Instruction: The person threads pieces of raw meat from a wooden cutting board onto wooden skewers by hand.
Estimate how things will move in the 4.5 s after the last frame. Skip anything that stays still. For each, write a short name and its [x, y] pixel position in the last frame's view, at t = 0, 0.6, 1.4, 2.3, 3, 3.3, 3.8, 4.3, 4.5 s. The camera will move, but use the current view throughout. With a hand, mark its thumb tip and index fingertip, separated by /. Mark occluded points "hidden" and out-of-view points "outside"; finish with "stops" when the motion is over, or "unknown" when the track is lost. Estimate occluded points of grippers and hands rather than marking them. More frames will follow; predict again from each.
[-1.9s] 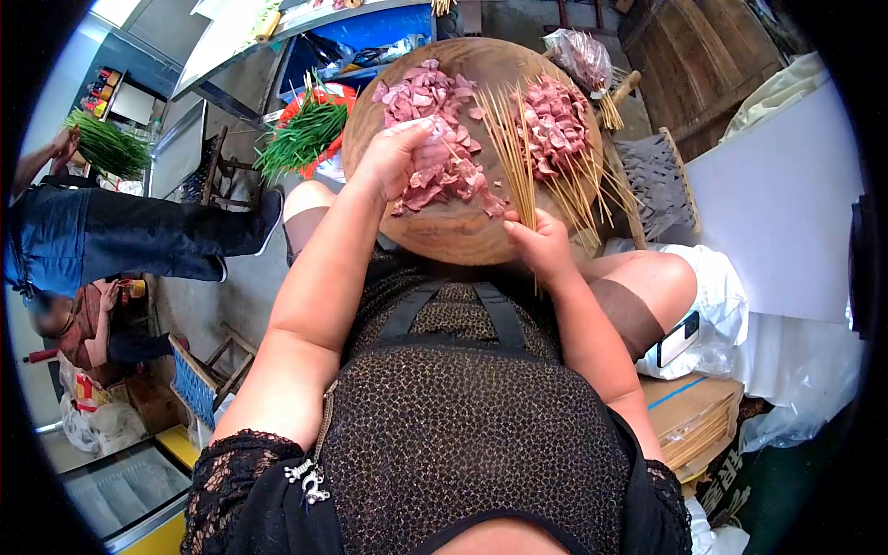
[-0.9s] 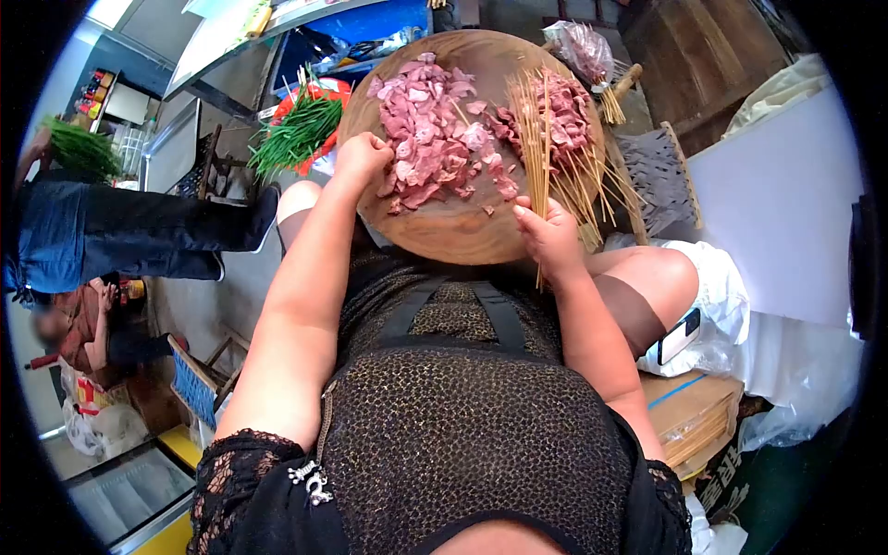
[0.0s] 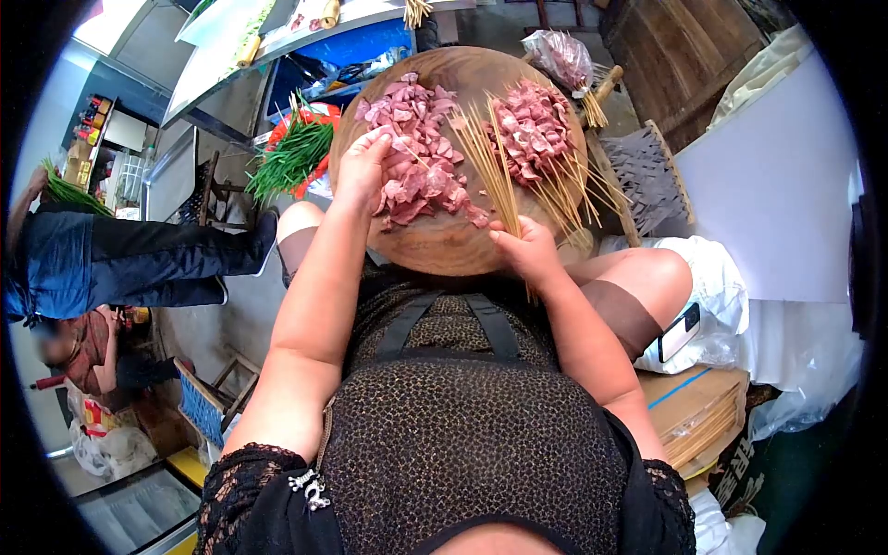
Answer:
piece of raw meat: [388, 135] [393, 136] [398, 135] [419, 142] [436, 143] [442, 149] [439, 142] hidden hidden
left hand: [387, 136]/[394, 132] [392, 133]/[392, 127] [398, 130]/[410, 126] [417, 136]/[433, 136] [428, 135]/[445, 136] [437, 138]/[452, 140] [423, 134]/[444, 131] [423, 128]/[437, 127] [432, 129]/[443, 127]

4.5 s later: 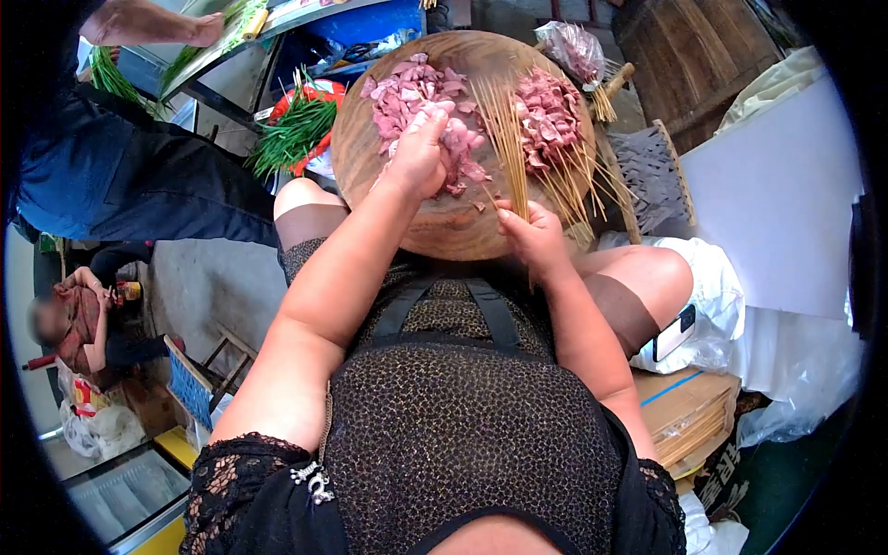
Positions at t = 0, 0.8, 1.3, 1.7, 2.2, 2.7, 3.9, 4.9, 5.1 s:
bundle of bare wooden skewers: [511, 157] [525, 156] [523, 171] [547, 153] [492, 134] [499, 142] [500, 146] [505, 141] [535, 140]
wooden skewer with meat: [466, 161] [475, 156] [455, 165] [487, 136] [442, 135] [445, 145] [444, 147] [449, 142] [479, 127]
piece of raw meat: hidden hidden hidden [442, 122] [424, 96] [411, 88] [403, 88] [424, 112] hidden
left hand: [443, 109]/[453, 107] [446, 119]/[456, 117] [393, 88]/[392, 77] [436, 117]/[443, 117] [423, 102]/[434, 95] [408, 87]/[416, 79] [386, 81]/[404, 84] [413, 100]/[432, 110] [405, 100]/[411, 95]
right hand: [501, 211]/[497, 206] [511, 207]/[506, 201] [515, 230]/[510, 223] [524, 208]/[523, 202] [474, 190]/[474, 185] [481, 204]/[479, 199] [485, 212]/[484, 207] [485, 201]/[485, 195] [507, 195]/[507, 189]

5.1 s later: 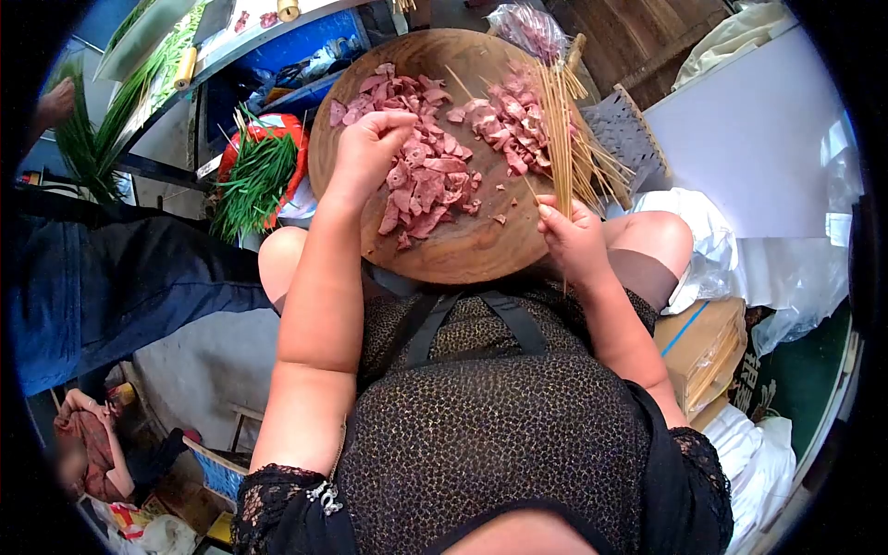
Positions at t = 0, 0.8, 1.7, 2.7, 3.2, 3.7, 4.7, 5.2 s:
bundle of bare wooden skewers: [559, 147] [549, 159] [521, 168] [528, 166] [531, 166] [510, 168] [568, 119] [566, 133]
wooden skewer with meat: [497, 142] [490, 151] [460, 179] [470, 178] [475, 178] [459, 180] [525, 136] [519, 137]
piece of raw meat: hidden [421, 154] [397, 116] [412, 125] [428, 132] [430, 137] hidden hidden
left hand: [407, 124]/[410, 116] [420, 155]/[411, 150] [388, 112]/[398, 113] [400, 120]/[413, 113] [412, 124]/[426, 121] [421, 127]/[432, 126] [398, 134]/[398, 129] [404, 159]/[396, 159]
right hand: [544, 208]/[538, 200] [536, 218]/[532, 211] [520, 234]/[515, 228] [530, 230]/[524, 223] [530, 230]/[525, 224] [510, 232]/[505, 225] [575, 173]/[572, 169] [567, 189]/[557, 195]

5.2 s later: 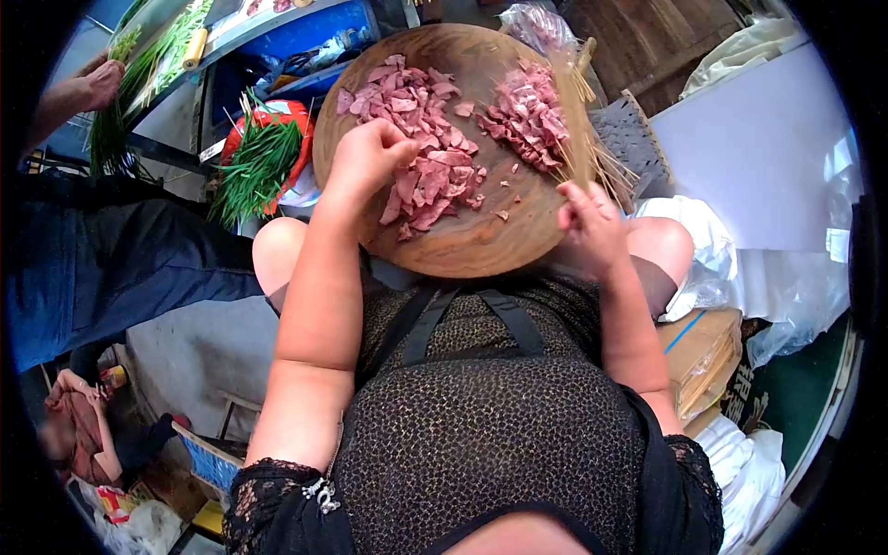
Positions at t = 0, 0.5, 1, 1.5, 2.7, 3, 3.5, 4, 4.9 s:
bundle of bare wooden skewers: [574, 132] [496, 160] [509, 156] [508, 156] [515, 150] [510, 148] [518, 132] [544, 134] [509, 157]
wooden skewer with meat: hidden hidden [458, 169] [460, 170] [470, 167] [468, 163] [463, 141] [488, 128] [459, 166]
piece of raw meat: [419, 148] [407, 114] [401, 107] [412, 111] [433, 122] [448, 133] [477, 155] [501, 146] [473, 184]
piece of raw meat: hidden hidden hidden hidden hidden hidden hidden [453, 152] [403, 113]
left hand: [410, 149]/[402, 149] [403, 114]/[410, 105] [395, 103]/[404, 97] [402, 107]/[405, 100] [425, 117]/[440, 120] [440, 125]/[455, 127] [401, 102]/[416, 103] [447, 165]/[451, 146] [400, 108]/[410, 111]
right hand: [572, 188]/[562, 193] [511, 218]/[506, 222] [507, 217]/[501, 209] [505, 216]/[500, 210] [516, 210]/[510, 202] [505, 207]/[500, 200] [508, 187]/[505, 176] [529, 188]/[525, 180] [505, 217]/[501, 209]

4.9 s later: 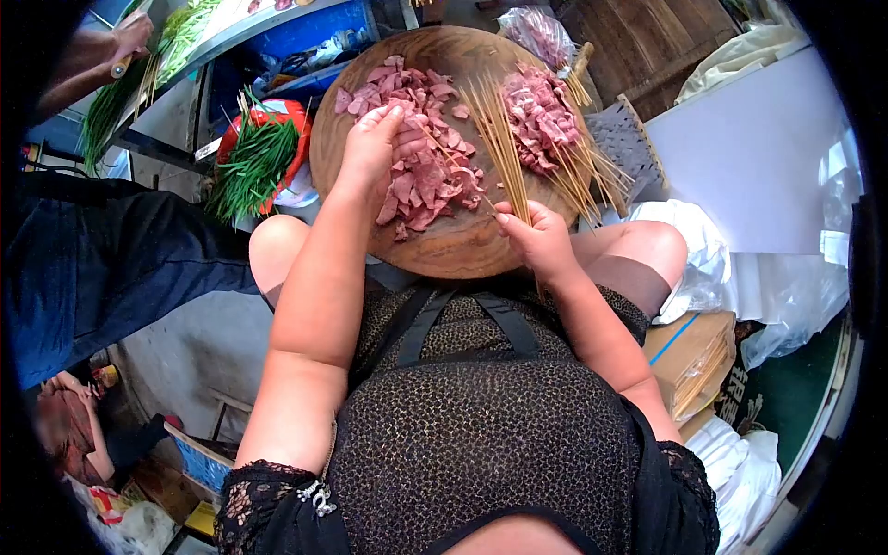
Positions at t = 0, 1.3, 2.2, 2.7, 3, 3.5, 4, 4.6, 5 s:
bundle of bare wooden skewers: [506, 158] [503, 157] [513, 148] [517, 141] [507, 144] [511, 147] [525, 141] stops
wooden skewer with meat: [457, 166] [458, 172] [471, 157] [485, 164] [459, 154] [468, 163] [477, 151] [481, 158] [477, 159]
piece of raw meat: [402, 112] [422, 125] [450, 110] [486, 147] [467, 163] hidden hidden hidden hidden
piece of raw meat: hidden hidden hidden hidden hidden hidden hidden [481, 136] [452, 109]
left hand: [399, 108]/[410, 111] [428, 124]/[429, 123] [448, 105]/[453, 105] [480, 139]/[485, 139] [421, 96]/[442, 100] [439, 115]/[456, 113] [418, 107]/[425, 108] [484, 140]/[486, 135] [451, 108]/[451, 100]
right hand: [502, 218]/[498, 210] [508, 219]/[502, 212] [518, 206]/[510, 201] [518, 200]/[509, 193] [512, 203]/[505, 198] [511, 205]/[504, 200] [520, 197]/[511, 192] [518, 198]/[508, 192] unknown

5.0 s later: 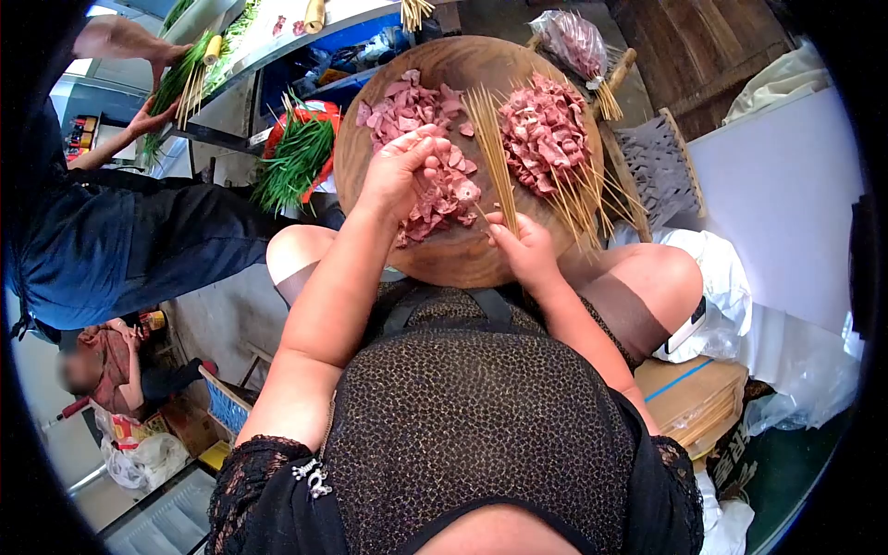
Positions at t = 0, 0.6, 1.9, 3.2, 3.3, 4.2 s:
bundle of bare wooden skewers: [504, 169] [499, 170] [494, 173] [507, 176] [524, 171] [505, 178]
wooden skewer with meat: [461, 184] [454, 185] [446, 189] [459, 182] [473, 166] [457, 181]
piece of raw meat: [433, 139] [417, 133] [404, 144] [440, 167] hidden hidden
left hand: [429, 139]/[435, 129] [408, 132]/[419, 128] [394, 144]/[404, 139] [436, 168]/[443, 171] [423, 162]/[420, 167] [407, 168]/[404, 166]

